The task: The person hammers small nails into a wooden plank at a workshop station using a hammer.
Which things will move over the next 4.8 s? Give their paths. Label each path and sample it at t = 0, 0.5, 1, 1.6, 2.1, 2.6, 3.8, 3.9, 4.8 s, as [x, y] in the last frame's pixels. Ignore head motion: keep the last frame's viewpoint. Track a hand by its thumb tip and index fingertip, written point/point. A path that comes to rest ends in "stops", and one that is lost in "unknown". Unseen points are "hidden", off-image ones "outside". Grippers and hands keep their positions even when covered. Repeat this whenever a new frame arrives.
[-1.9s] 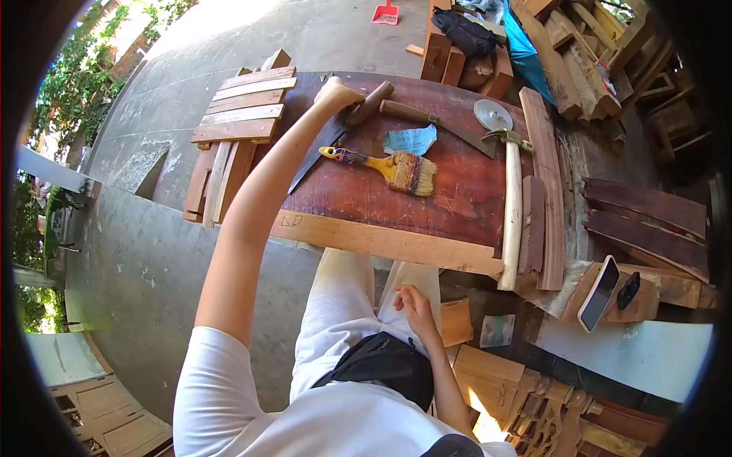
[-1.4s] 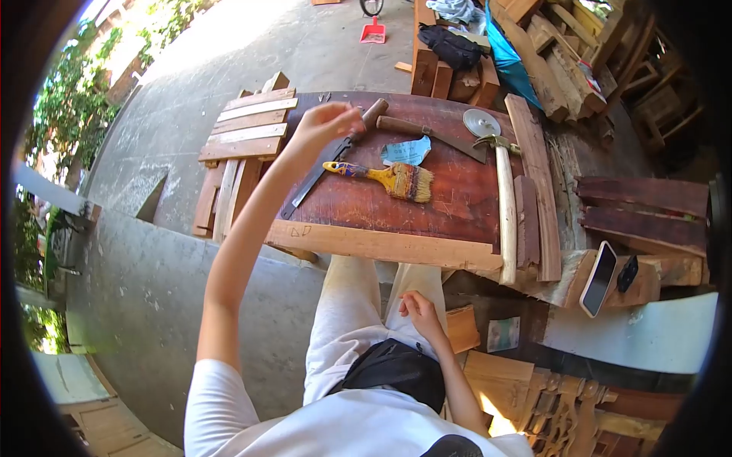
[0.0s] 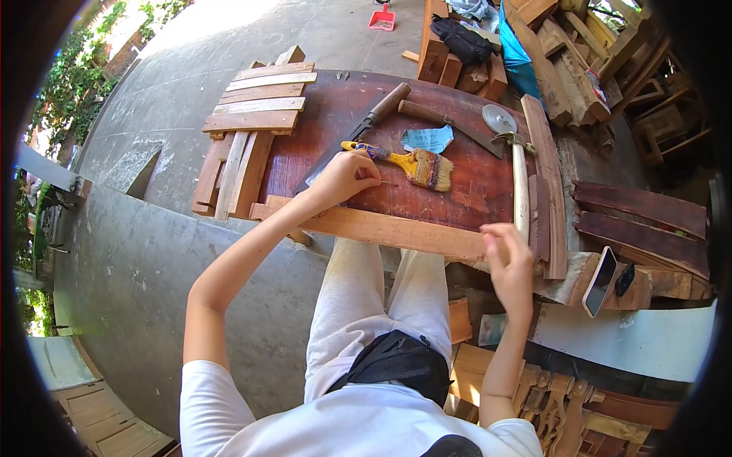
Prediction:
claw hammer with wooden handle: [520, 197] [521, 191] [519, 184] [509, 193] [457, 201] [457, 204] [467, 205] [465, 204] [452, 199]
right hand: [487, 238]/[488, 232] [513, 198]/[524, 196] [513, 187]/[528, 169] [507, 201]/[511, 165] [469, 222]/[459, 182] [464, 220]/[456, 183] [476, 226]/[471, 188] [473, 227]/[468, 189] [459, 217]/[450, 178]

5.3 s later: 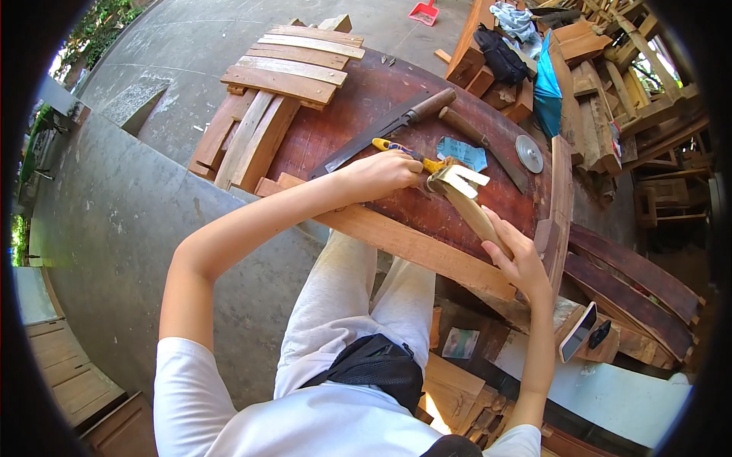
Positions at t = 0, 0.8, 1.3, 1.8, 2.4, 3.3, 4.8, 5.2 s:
claw hammer with wooden handle: [484, 227] [491, 227] [516, 253] [458, 328] [458, 329] [456, 330] [433, 304] [432, 303]
small metal nail: [421, 189] [421, 190] [417, 168] [380, 223] [387, 222] stops
left hand: [397, 184]/[414, 183] [398, 184]/[412, 182] [405, 165]/[409, 156] [368, 224]/[372, 216] [377, 220]/[380, 212] stops
right hand: [482, 246]/[486, 204] [493, 249]/[498, 206] [510, 283]/[530, 244] [448, 350]/[466, 322] [448, 349]/[469, 321] [446, 351]/[466, 322] [420, 324]/[448, 284] [421, 325]/[446, 286]

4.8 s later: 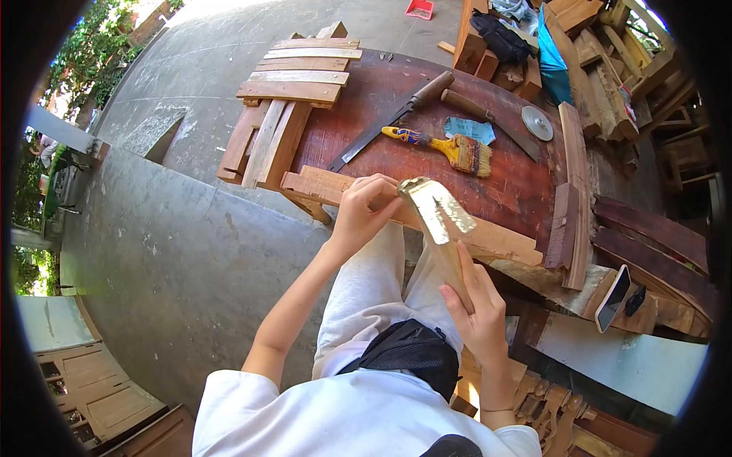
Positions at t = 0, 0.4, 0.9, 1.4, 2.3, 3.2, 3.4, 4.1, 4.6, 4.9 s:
claw hammer with wooden handle: [451, 265] [451, 266] [480, 270] [476, 267] [475, 267] [474, 267] [473, 267] [474, 267] [473, 267] [450, 265]
left hand: [398, 203]/[392, 196] [397, 200]/[394, 193] [397, 202]/[405, 193] [399, 194]/[401, 186] [380, 183]/[382, 176] [391, 192]/[394, 186] [392, 194]/[395, 187] [395, 201]/[401, 191] [400, 201]/[405, 192] [396, 198]/[398, 189]
right hand: [440, 287]/[461, 242] [444, 290]/[462, 248] [474, 280]/[491, 250] [468, 279]/[486, 247] [467, 280]/[485, 249] [466, 280]/[482, 250] [466, 280]/[482, 250] [466, 280]/[483, 250] [462, 287]/[482, 250] [440, 290]/[462, 247]

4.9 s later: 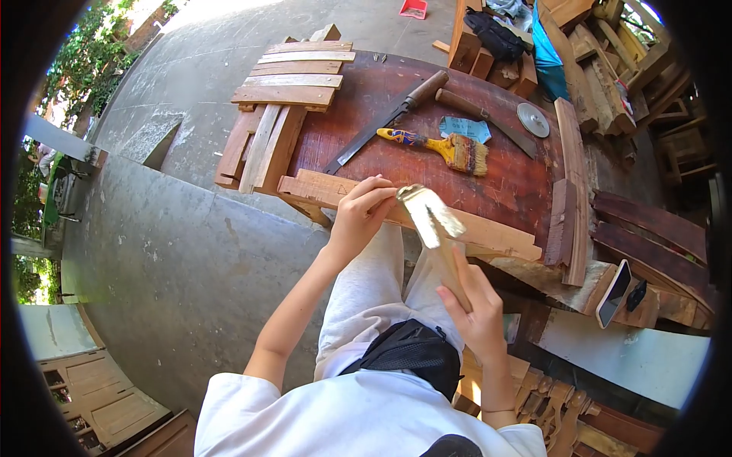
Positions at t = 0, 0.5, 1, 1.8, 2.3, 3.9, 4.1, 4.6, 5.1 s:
claw hammer with wooden handle: [447, 265] [445, 266] [452, 269] [466, 262] [466, 262] [467, 263] [467, 260] [448, 251] [451, 251]
small metal nail: [398, 193] [401, 195] [404, 197] [406, 195] [374, 167] [399, 187] stops
left hand: [392, 199]/[394, 190] [392, 202]/[395, 192] [395, 203]/[398, 193] [397, 201]/[402, 190] [383, 181]/[385, 176] [396, 197]/[393, 190] stops
right hand: [438, 291]/[459, 247] [438, 287]/[453, 245] [445, 289]/[464, 245] [462, 271]/[475, 241] [462, 272]/[475, 241] [461, 272]/[475, 242] [460, 272]/[476, 238] [442, 272]/[457, 227] [445, 273]/[460, 224]

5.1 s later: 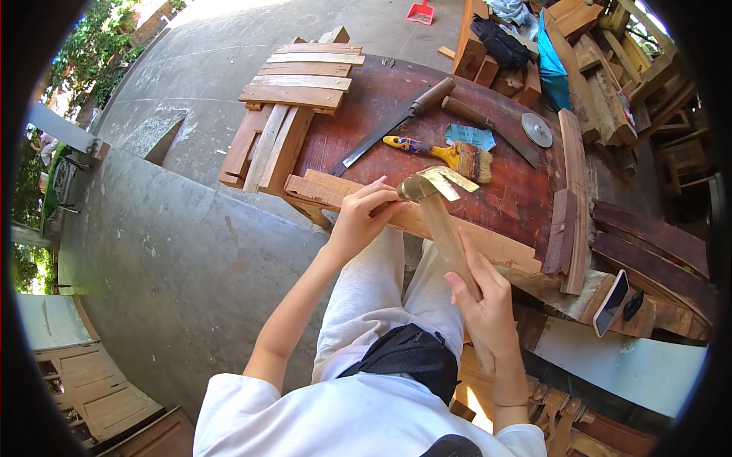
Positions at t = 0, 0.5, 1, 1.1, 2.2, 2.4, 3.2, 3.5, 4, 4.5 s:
claw hammer with wooden handle: [455, 257] [459, 254] [468, 257] [479, 255] [458, 286] stops
right hand: [448, 279]/[465, 231] [451, 277]/[471, 228] [460, 280]/[477, 233] [470, 281]/[489, 235] [451, 303]/[466, 271] stops

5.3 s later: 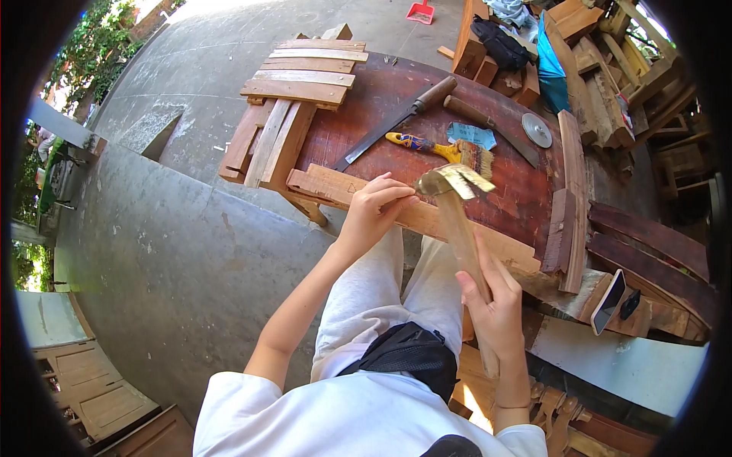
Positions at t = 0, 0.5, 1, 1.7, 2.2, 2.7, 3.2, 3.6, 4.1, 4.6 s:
claw hammer with wooden handle: [467, 256] [479, 250] [488, 249] [475, 284] [464, 294] [462, 296] [462, 295] [462, 295] [462, 295] [469, 265]
right hand: [458, 278]/[477, 232] [468, 276]/[488, 228] [477, 281]/[499, 234] [471, 299]/[484, 264] [458, 309]/[472, 277] [454, 311]/[469, 280] [455, 311]/[470, 279] [455, 310]/[469, 279] [455, 311]/[470, 279] [457, 294]/[481, 250]

